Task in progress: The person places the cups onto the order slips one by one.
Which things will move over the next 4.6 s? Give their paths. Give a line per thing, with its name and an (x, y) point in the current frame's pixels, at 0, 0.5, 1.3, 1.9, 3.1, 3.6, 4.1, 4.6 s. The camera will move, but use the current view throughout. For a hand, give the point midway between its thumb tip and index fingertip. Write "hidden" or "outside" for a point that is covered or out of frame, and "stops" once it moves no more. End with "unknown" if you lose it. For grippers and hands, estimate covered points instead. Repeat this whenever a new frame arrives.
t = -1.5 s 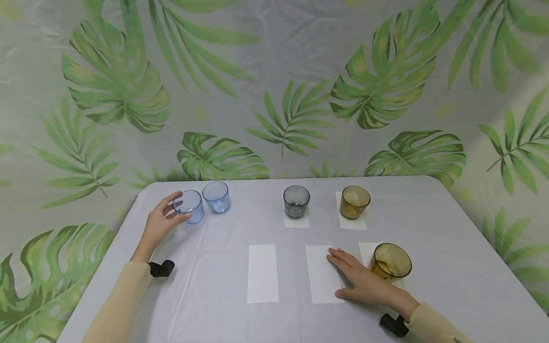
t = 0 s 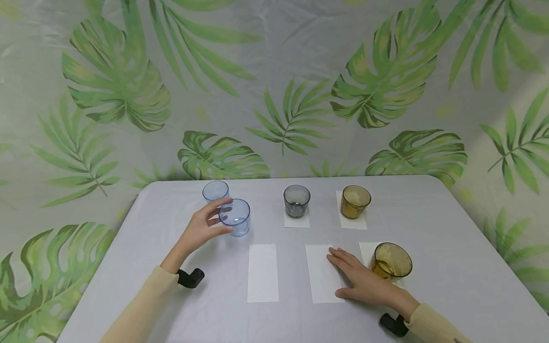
blue glass cup: (235, 217) (252, 221) (277, 232) (301, 246) (326, 264) stops
left hand: (237, 213) (253, 217) (278, 226) (301, 241) (326, 259) (327, 260) (314, 251) (281, 230)

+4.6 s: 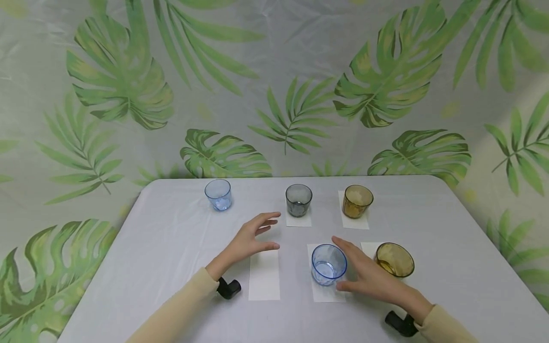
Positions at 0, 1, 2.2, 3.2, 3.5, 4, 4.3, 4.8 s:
blue glass cup: (219, 194) (219, 194) (219, 194) (219, 196) (219, 198) (224, 202) (225, 206) (231, 213)
left hand: (283, 229) (221, 200) (219, 191) (222, 191) (223, 193) (225, 197) (227, 201) (234, 208)
right hand: (336, 259) (316, 255) (279, 266) (272, 268) stops

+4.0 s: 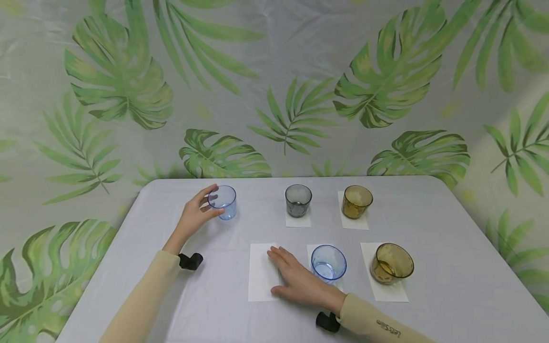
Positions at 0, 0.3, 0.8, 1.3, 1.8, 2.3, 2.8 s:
blue glass cup: (223, 202) (225, 207) (231, 213) (236, 220) (243, 232) (252, 245) (256, 255)
left hand: (225, 197) (227, 201) (233, 208) (238, 215) (245, 228) (254, 240) (260, 250)

